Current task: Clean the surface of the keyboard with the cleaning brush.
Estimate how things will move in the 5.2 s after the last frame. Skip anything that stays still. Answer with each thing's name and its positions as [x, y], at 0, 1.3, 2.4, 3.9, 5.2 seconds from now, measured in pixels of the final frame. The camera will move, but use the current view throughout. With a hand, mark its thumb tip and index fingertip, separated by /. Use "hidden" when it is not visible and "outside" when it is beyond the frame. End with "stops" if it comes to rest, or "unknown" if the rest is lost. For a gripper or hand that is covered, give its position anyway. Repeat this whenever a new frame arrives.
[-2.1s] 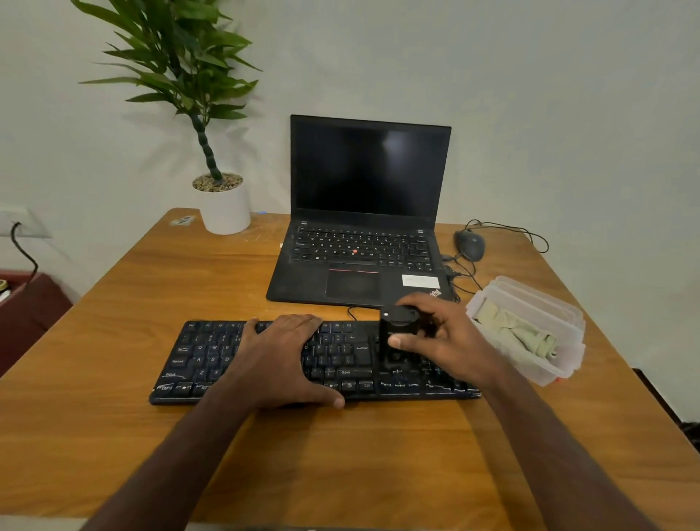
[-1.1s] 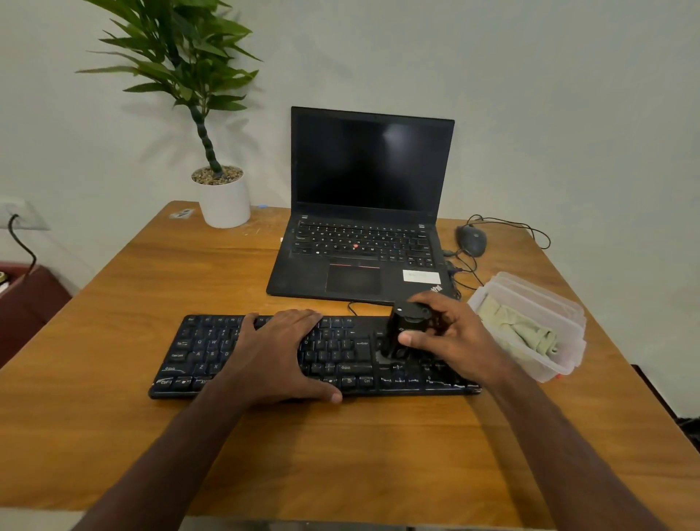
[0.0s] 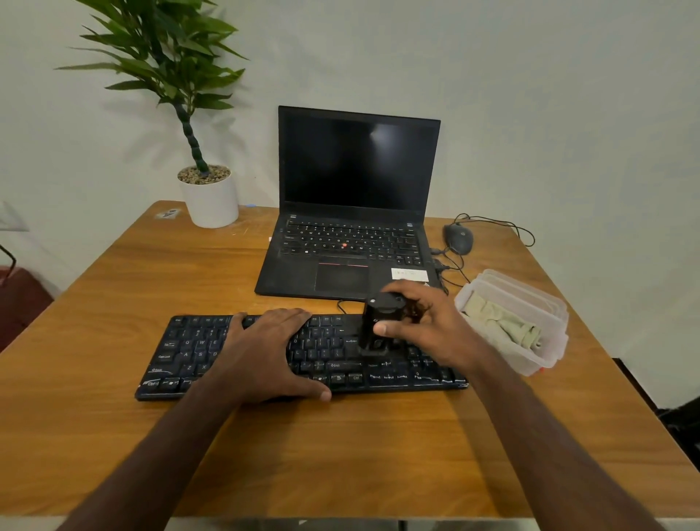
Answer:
black cleaning brush: [381, 322] [406, 311] [427, 320] [410, 321] [441, 320]
left hand: [332, 394]/[309, 305] [349, 387]/[325, 300] stops
right hand: [379, 328]/[376, 299] [404, 317]/[403, 291] [423, 326]/[417, 303] [402, 325]/[409, 299] [435, 320]/[443, 300]

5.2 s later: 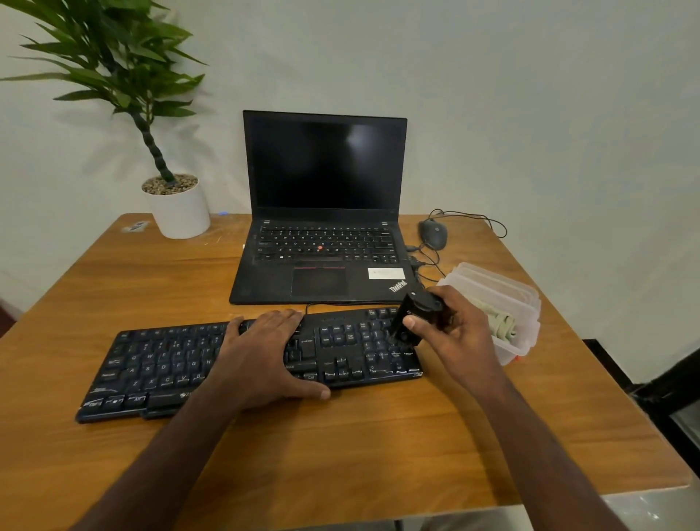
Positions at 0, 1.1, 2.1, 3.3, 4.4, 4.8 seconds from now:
black cleaning brush: [416, 317] [127, 355] [129, 363] [212, 349] [268, 343] [249, 341]
left hand: [332, 390]/[301, 304] [117, 430]/[112, 340] [124, 428]/[113, 342] [126, 425]/[112, 339] stops
right hand: [410, 318]/[416, 297] [114, 357]/[121, 329] [112, 367]/[112, 345] [202, 352]/[196, 330] [261, 346]/[254, 323] [245, 347]/[237, 321]

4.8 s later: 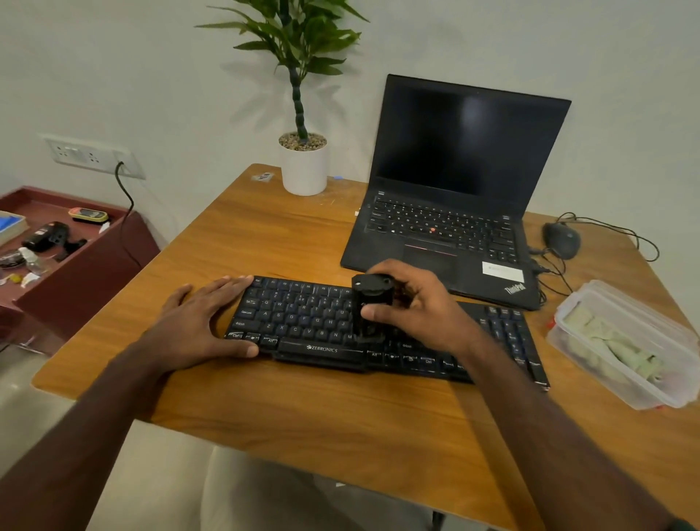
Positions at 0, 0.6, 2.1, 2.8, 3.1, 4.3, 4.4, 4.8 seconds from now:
black cleaning brush: [372, 307] [428, 314] [470, 312] [476, 313] [476, 325] [503, 323] [497, 325] [504, 326]
left hand: [253, 348]/[249, 274] [253, 346]/[249, 274] [251, 346]/[248, 274] [286, 351]/[262, 269] [433, 383]/[416, 287] [442, 379]/[422, 288] stops
right hand: [367, 311]/[365, 285] [424, 317]/[419, 291] [462, 311]/[459, 287] [473, 314]/[471, 287] [467, 323]/[470, 299] [501, 325]/[502, 296] [493, 329]/[497, 299] [496, 334]/[498, 306]

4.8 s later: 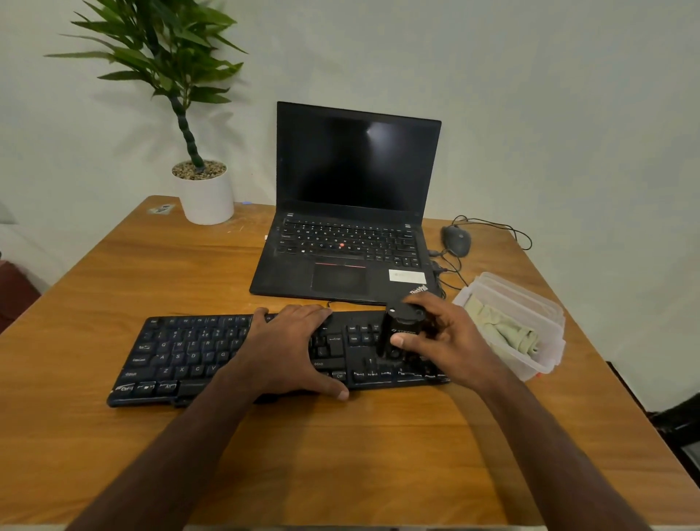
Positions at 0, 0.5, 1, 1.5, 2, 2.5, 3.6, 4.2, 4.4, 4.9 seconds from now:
black cleaning brush: [400, 330] [461, 328] [437, 321] [412, 325] [406, 326] [426, 334] [403, 333] [237, 333] [151, 338] [117, 365]
left hand: [352, 393]/[331, 304] [351, 394]/[332, 304] [353, 393]/[333, 304] [352, 393]/[332, 304] [353, 392]/[331, 303] [353, 393]/[332, 303] [355, 391]/[332, 303] [137, 416]/[130, 317] [131, 416]/[130, 316] [126, 412]/[136, 327]
right hand: [394, 338]/[394, 311] [458, 335]/[454, 309] [434, 324]/[432, 298] [412, 329]/[409, 303] [404, 332]/[404, 304] [422, 338]/[421, 313] [400, 337]/[403, 307] [228, 337]/[234, 308] [138, 344]/[147, 307] [103, 367]/[95, 340]

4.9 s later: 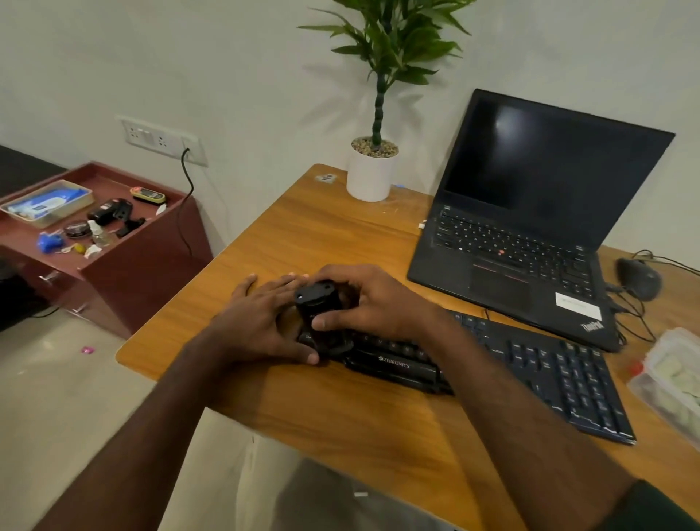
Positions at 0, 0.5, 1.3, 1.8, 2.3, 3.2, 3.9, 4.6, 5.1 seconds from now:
black cleaning brush: [322, 316] [332, 317] [357, 303] [436, 330] [398, 332] [448, 345] [457, 355] [477, 355] [523, 367]
left hand: [316, 358]/[317, 283] [317, 355]/[321, 283] [319, 351]/[323, 281] [321, 352]/[321, 279] [321, 347]/[320, 279] [323, 347]/[322, 279] [322, 346]/[323, 280] [453, 382]/[419, 315] [456, 382]/[418, 315]
right hand: [314, 315]/[307, 289] [327, 322]/[316, 293] [355, 307]/[351, 282] [434, 330]/[421, 306] [398, 341]/[389, 314] [447, 348]/[434, 321] [457, 358]/[446, 328] [470, 361]/[467, 329] [516, 369]/[515, 336]

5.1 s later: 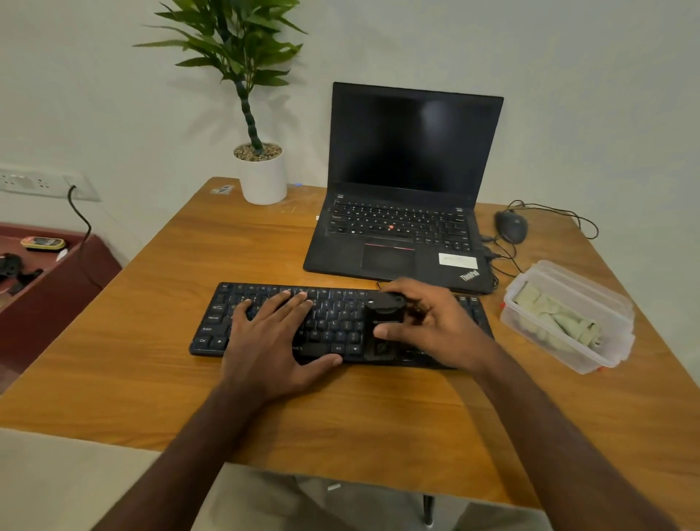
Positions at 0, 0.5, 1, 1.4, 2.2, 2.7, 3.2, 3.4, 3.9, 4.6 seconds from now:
black cleaning brush: [384, 324] [368, 324] [362, 321] [390, 327] [470, 326] [488, 333] [489, 337] [527, 335] [470, 318] [459, 327]
left hand: [340, 353]/[308, 301] [338, 353]/[307, 300] [339, 353]/[308, 300] [332, 353]/[304, 299] [386, 353]/[349, 310] stops
right hand: [378, 327]/[375, 298] [363, 327]/[361, 296] [355, 325]/[355, 298] [382, 329]/[380, 298] [464, 327]/[461, 300] [480, 338]/[479, 308] [487, 346]/[486, 314] [524, 345]/[521, 315] [467, 324]/[469, 297] [453, 332]/[453, 305]

